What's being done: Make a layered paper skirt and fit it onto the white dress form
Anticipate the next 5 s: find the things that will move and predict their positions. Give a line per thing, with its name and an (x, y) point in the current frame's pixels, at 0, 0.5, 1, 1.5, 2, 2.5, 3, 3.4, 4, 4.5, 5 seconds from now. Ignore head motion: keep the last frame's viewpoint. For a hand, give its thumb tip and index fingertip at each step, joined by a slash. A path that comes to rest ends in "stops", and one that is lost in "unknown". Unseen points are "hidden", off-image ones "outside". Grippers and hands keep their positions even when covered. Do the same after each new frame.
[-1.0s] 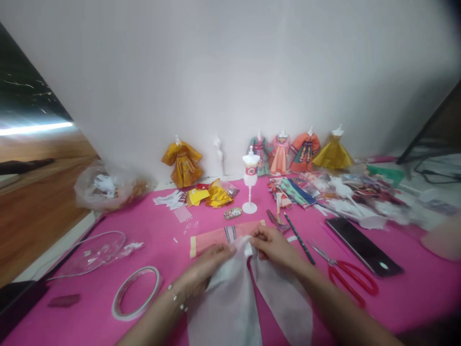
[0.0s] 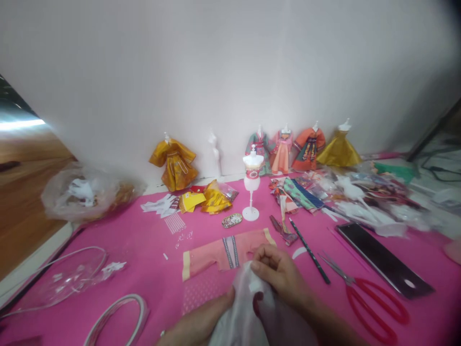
sheer white skirt piece: (245, 312) (235, 313) (231, 316) (231, 319) (233, 319) (233, 321) (232, 324) (233, 326) (232, 326) stops
right hand: (248, 263)/(257, 270) (243, 271)/(254, 280) (238, 282)/(248, 287) (239, 293)/(251, 294) (239, 297)/(250, 296) (245, 300)/(252, 296) (242, 304)/(251, 300) (242, 304)/(252, 301) stops

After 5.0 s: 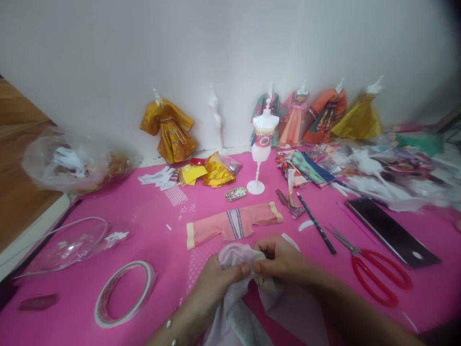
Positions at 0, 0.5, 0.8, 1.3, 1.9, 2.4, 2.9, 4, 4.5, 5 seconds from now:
sheer white skirt piece: (238, 295) (238, 296) (238, 296) (241, 296) (241, 292) (248, 290) (248, 294) (247, 294) (249, 287) (249, 287)
left hand: (255, 267)/(255, 261) (255, 269)/(254, 262) (256, 272)/(256, 264) (254, 260)/(260, 267) (240, 241)/(247, 248) (252, 255)/(253, 249) (246, 243)/(259, 254) (256, 261)/(250, 264) (258, 260)/(253, 259) (260, 262)/(255, 262)
right hand: (249, 272)/(259, 272) (249, 273)/(257, 272) (250, 276)/(256, 275) (254, 275)/(256, 267) (247, 256)/(254, 265) (253, 250)/(260, 253) (256, 260)/(259, 258) (250, 261)/(259, 265) (249, 264)/(256, 264) (247, 268)/(254, 267)

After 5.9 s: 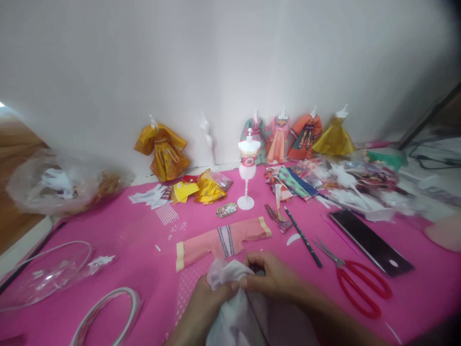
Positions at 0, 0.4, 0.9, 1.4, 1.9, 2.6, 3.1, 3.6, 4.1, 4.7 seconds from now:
sheer white skirt piece: (238, 309) (239, 310) (238, 307) (238, 307) (237, 308) (238, 310) (238, 310) (238, 311) (239, 313) (237, 321)

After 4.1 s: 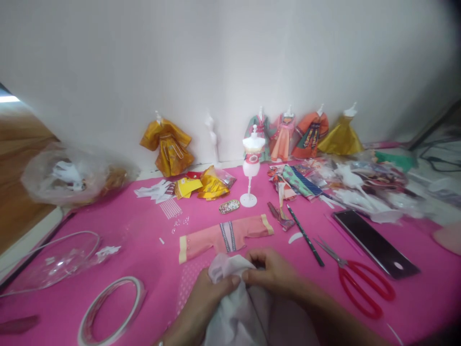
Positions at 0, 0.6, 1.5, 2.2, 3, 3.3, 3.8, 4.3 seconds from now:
sheer white skirt piece: (239, 306) (237, 313) stops

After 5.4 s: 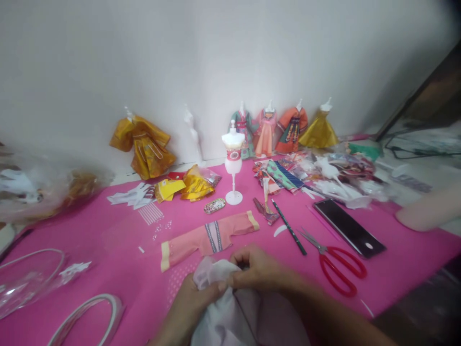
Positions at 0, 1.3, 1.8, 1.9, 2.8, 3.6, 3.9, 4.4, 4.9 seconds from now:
left hand: (231, 280)/(229, 281) (230, 282)/(231, 276) (231, 282)/(231, 279) (232, 283)/(231, 280) (230, 283)/(231, 279) (221, 269)/(221, 267) (223, 271)/(223, 270) (224, 273)/(223, 274) (226, 276)/(224, 276)
right hand: (228, 287)/(233, 283) (227, 287)/(234, 285) (228, 288)/(233, 284) (229, 288)/(233, 284) (226, 288)/(233, 284) (233, 274)/(232, 280) (234, 274)/(230, 282) (230, 275)/(226, 286) (235, 278)/(233, 284)

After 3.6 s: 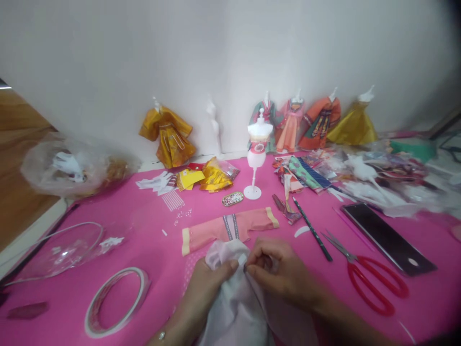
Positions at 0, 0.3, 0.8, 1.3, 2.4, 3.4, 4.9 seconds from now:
sheer white skirt piece: (238, 298) (237, 301) (237, 304) (238, 305) (238, 299) (238, 295) (233, 278)
small white tape backing strip: (243, 259) (243, 261) (245, 259) (247, 258) (250, 237) (250, 239) hidden
left hand: (241, 261)/(239, 258) (242, 263)/(240, 261) (243, 265)/(240, 266) (244, 268)/(241, 268) (241, 267)/(244, 256) (230, 265)/(232, 243) (175, 246)/(182, 250)
right hand: (253, 268)/(252, 273) (252, 267)/(249, 275) (249, 268)/(244, 278) (253, 271)/(251, 277) (254, 237)/(258, 247) (255, 240)/(259, 247) (249, 251)/(251, 257)

